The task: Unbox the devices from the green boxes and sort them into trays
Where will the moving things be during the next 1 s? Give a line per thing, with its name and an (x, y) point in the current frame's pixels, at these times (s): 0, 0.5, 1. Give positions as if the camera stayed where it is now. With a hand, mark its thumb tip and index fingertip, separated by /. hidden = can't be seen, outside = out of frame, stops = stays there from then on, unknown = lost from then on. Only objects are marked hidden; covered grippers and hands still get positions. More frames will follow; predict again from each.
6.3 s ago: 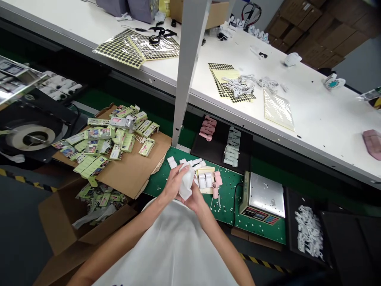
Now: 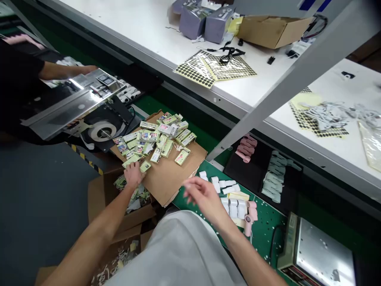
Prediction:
small green product box: (133, 161) (198, 185) (240, 210)
left hand: (147, 170)/(141, 167) (193, 175)/(194, 174) (262, 226)/(251, 203)
right hand: (184, 188)/(182, 190) (225, 201)/(220, 199) (242, 191)/(233, 190)

